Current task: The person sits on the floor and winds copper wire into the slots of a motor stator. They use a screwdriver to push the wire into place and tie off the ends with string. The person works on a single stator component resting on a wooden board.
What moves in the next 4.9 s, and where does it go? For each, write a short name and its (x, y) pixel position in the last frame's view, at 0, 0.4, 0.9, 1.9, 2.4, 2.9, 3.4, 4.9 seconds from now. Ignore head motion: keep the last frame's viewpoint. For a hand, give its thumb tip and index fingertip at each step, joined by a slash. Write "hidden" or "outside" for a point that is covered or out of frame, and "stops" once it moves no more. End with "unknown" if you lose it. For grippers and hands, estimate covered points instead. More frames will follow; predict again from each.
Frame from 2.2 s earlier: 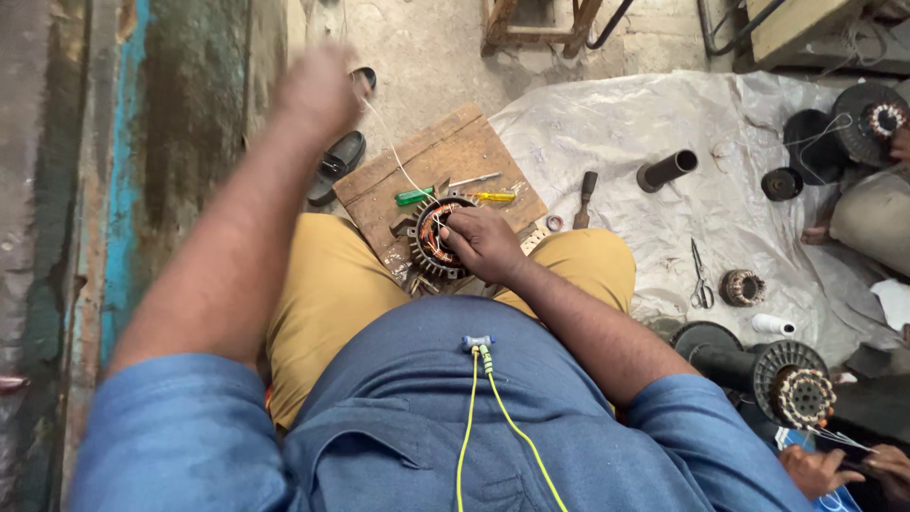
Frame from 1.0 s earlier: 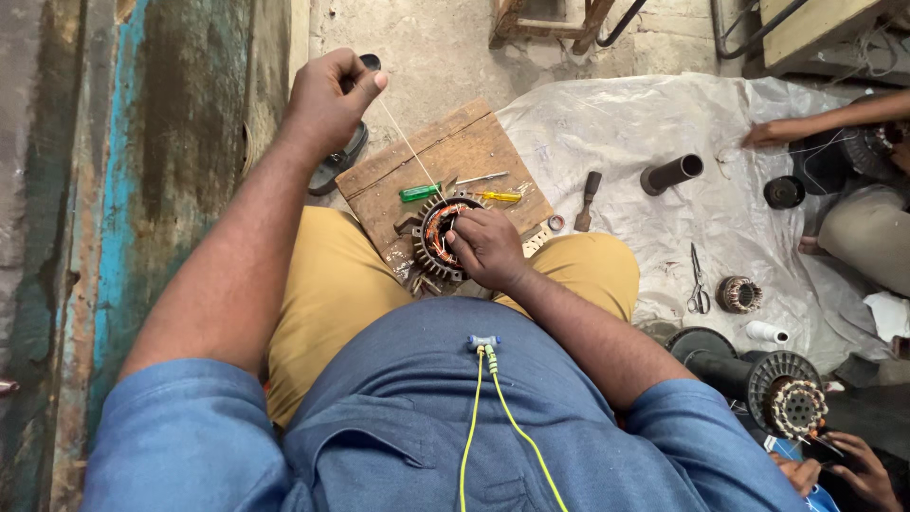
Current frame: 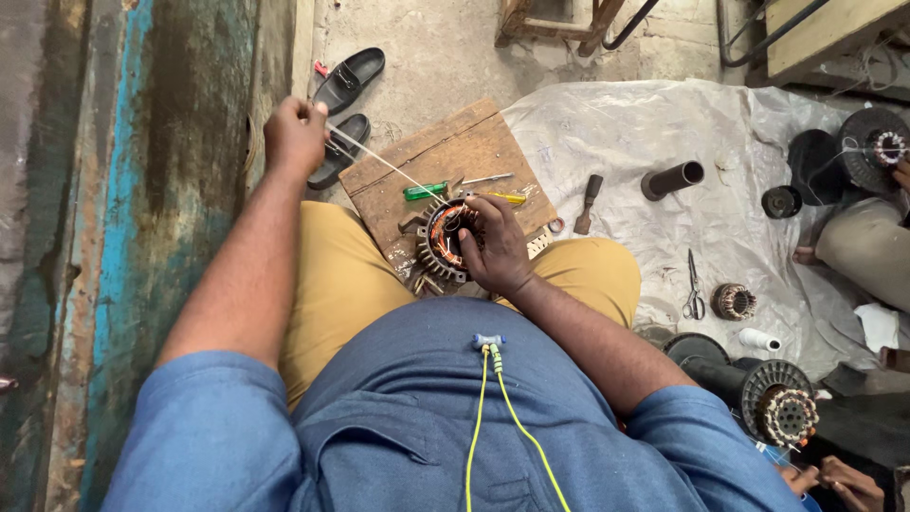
white string: (385, 162) (379, 173) (430, 196) (402, 159) (398, 161) (395, 163) (400, 166) (387, 171)
green-handled screwdriver: (446, 186) (446, 186) (446, 186) (446, 186) (446, 186) (446, 186) (451, 185) (487, 245)
left hand: (326, 105)/(316, 115) (432, 195)/(437, 179) (431, 192)/(422, 187) (449, 171)/(445, 185) (444, 177)/(437, 188) (456, 192)/(450, 194) (432, 198)/(432, 209) (420, 185)/(420, 199)
right hand: (464, 231)/(471, 196) (466, 234)/(466, 197) (466, 236)/(468, 198) (467, 239)/(465, 197) (461, 242)/(462, 198) (450, 243)/(455, 186) (499, 181)/(493, 167) (549, 268)/(546, 255)

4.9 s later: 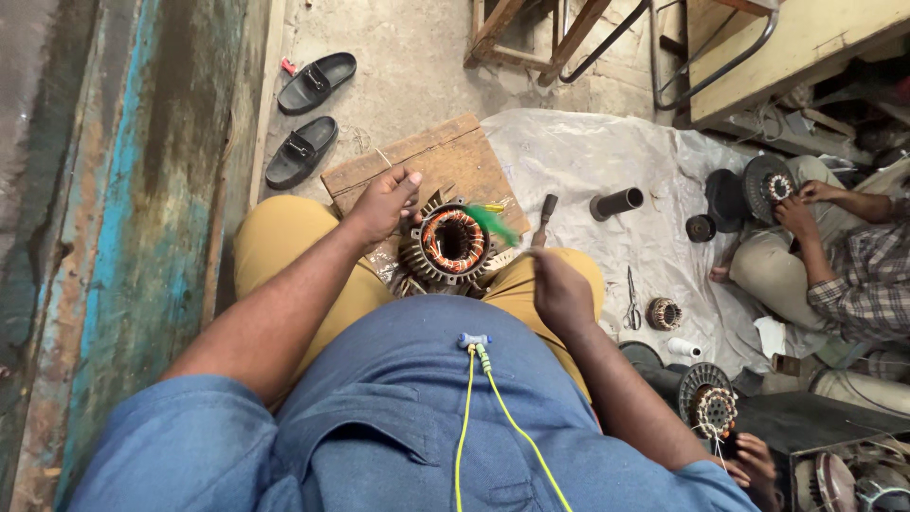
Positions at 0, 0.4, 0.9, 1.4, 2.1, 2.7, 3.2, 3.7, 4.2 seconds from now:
green-handled screwdriver: (505, 235) (489, 244) (534, 239) (530, 230) (495, 237) (502, 238) (474, 174) (445, 179) (438, 181)
right hand: (542, 264)/(539, 252) (530, 271)/(527, 259) (540, 268)/(537, 256) (544, 268)/(540, 257) (530, 270)/(530, 263) (538, 260)/(540, 257) (503, 198)/(507, 197) (490, 197)/(487, 192) (495, 198)/(496, 173)

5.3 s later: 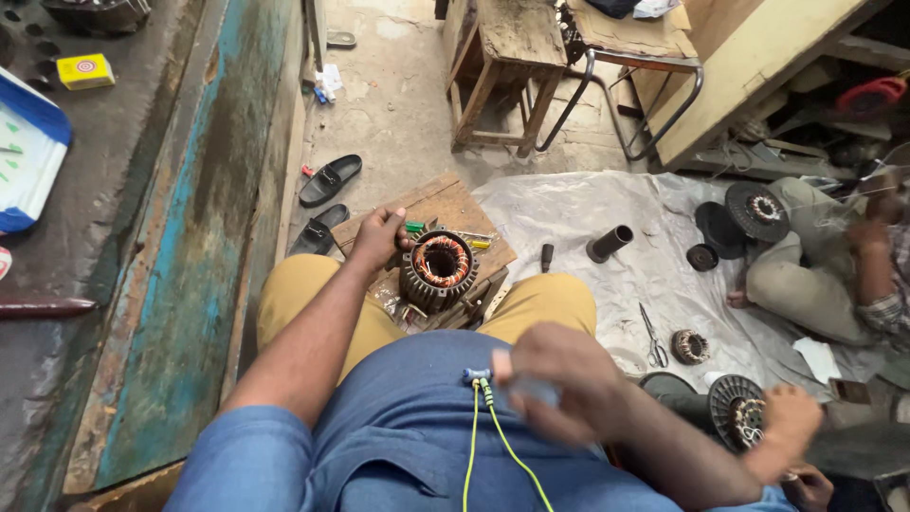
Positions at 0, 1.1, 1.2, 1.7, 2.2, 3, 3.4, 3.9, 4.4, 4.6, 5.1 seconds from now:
white string: hidden (381, 216) (379, 214) (389, 210) (390, 214) (414, 222) (410, 217) (392, 207) (397, 231) (420, 225) (520, 283)
left hand: (403, 210)/(404, 222) (401, 224)/(401, 232) (399, 223)/(398, 231) (396, 224)/(396, 233) (386, 225)/(388, 236) (406, 236)/(408, 248) (414, 227)/(415, 241) (408, 224)/(408, 232) (476, 281)/(468, 276) (508, 312)/(506, 305) (442, 257)/(431, 251)
right hand: (523, 394)/(507, 367) (588, 335)/(594, 328) (588, 332)/(594, 328) (574, 338)/(581, 330) (577, 334)/(585, 324) (619, 374)/(619, 359) (609, 359)/(609, 354) (611, 355)/(612, 347) (495, 289)/(485, 262) (497, 308)/(486, 290) (603, 347)/(598, 346)

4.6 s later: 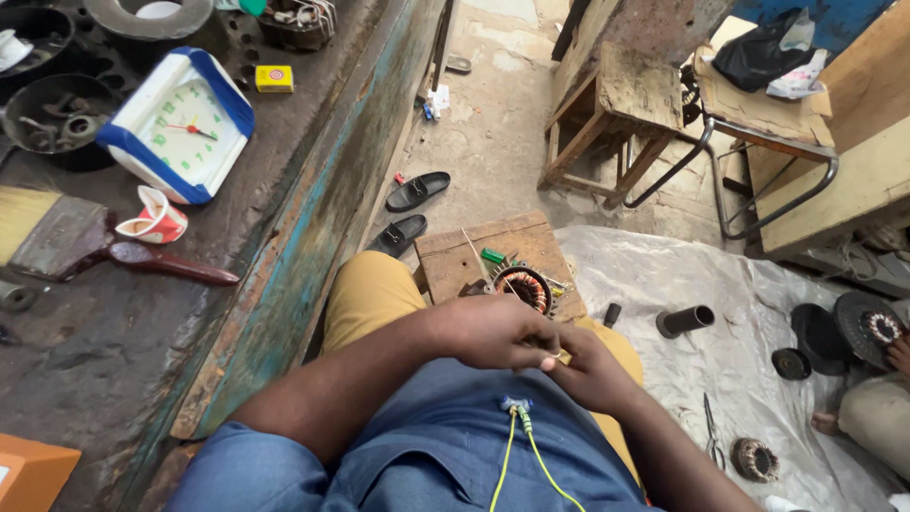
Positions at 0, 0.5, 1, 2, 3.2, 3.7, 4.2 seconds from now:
white string: (478, 260) (564, 337) (527, 330) (506, 317) stops
left hand: (548, 362)/(546, 355) (493, 295)/(483, 287) (428, 268)/(420, 269) (438, 252)/(425, 260) stops
right hand: (536, 354)/(528, 334) (638, 420)/(633, 417) (620, 390)/(621, 392) (591, 367)/(601, 372) stops

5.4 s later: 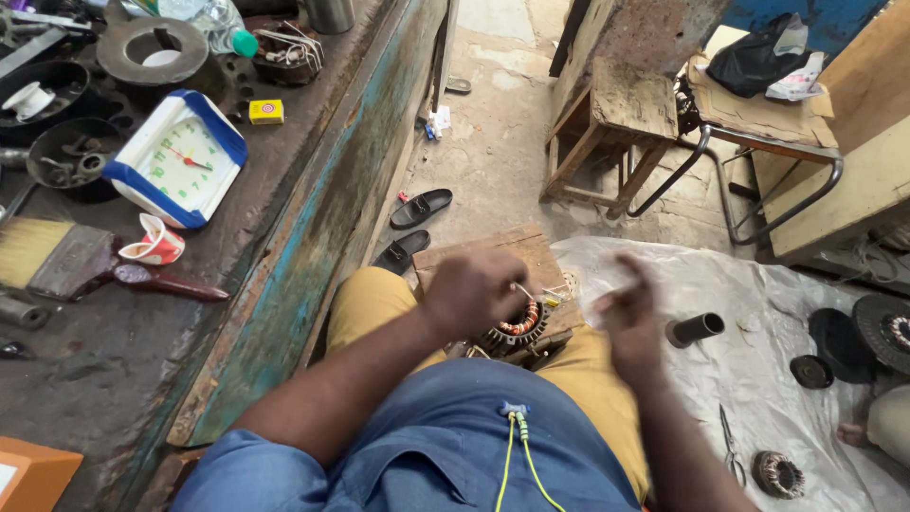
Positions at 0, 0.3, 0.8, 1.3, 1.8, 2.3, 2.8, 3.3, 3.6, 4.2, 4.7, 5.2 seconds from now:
white string: (537, 296) (562, 321) (622, 299) (515, 269) (545, 329) (583, 302) (601, 298) (653, 307) (562, 298) (578, 322) (576, 328) (574, 328)
left hand: (528, 289)/(518, 282) (533, 325)/(515, 319) (481, 278)/(468, 275) (457, 251)/(443, 246) (514, 321)/(502, 316) (471, 272)/(461, 266) (460, 276)/(451, 268) (439, 262)/(434, 253) (447, 270)/(441, 265) (526, 351)/(517, 346) (488, 337)/(484, 332) (489, 333)/(483, 339)
right hand: (614, 305)/(634, 258) (615, 333)/(605, 337) (774, 329)/(758, 336) (722, 323)/(748, 322) (579, 341)/(576, 340) (715, 338)/(711, 340) (747, 329)/(742, 335) (779, 336)/(776, 344) (739, 354)/(759, 338) (537, 362)/(542, 357) (555, 375)/(557, 374) (561, 382)/(560, 385)

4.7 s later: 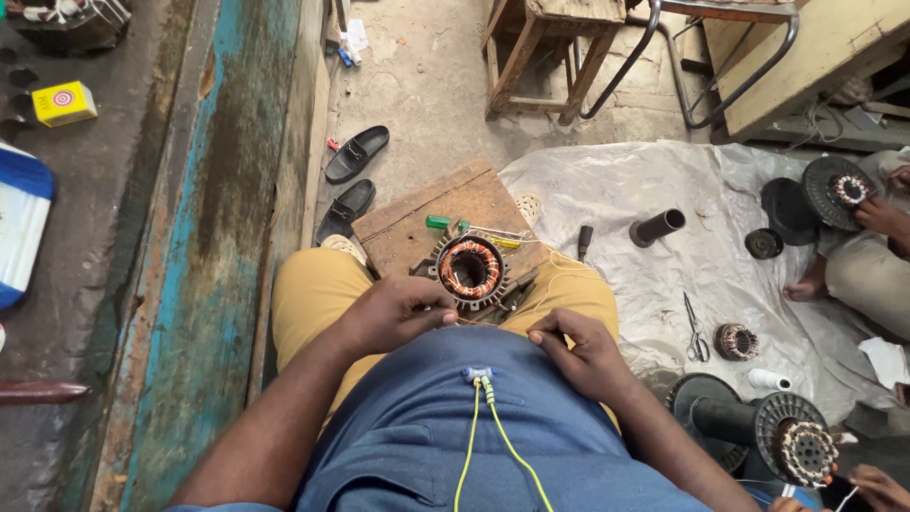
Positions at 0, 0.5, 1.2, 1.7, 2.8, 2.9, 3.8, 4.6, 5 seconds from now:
white string: (549, 284) (546, 285) (552, 254) (562, 255) (563, 256) (563, 257) (583, 245) (579, 238) (578, 237)
left hand: (454, 319)/(449, 313) (454, 316)/(449, 321) (466, 336)/(463, 326) (457, 327)/(454, 316) (449, 302)/(452, 290) (448, 300)/(451, 287) (443, 277)/(438, 271) (461, 241)/(459, 232) (465, 238)/(464, 225)
right hand: (534, 336)/(536, 334) (542, 342)/(541, 344) (491, 335)/(482, 315) (472, 335)/(466, 329) (478, 329)/(475, 316) (478, 329)/(476, 315) (476, 319)/(477, 310) (489, 284)/(496, 282) (491, 279)/(499, 279)

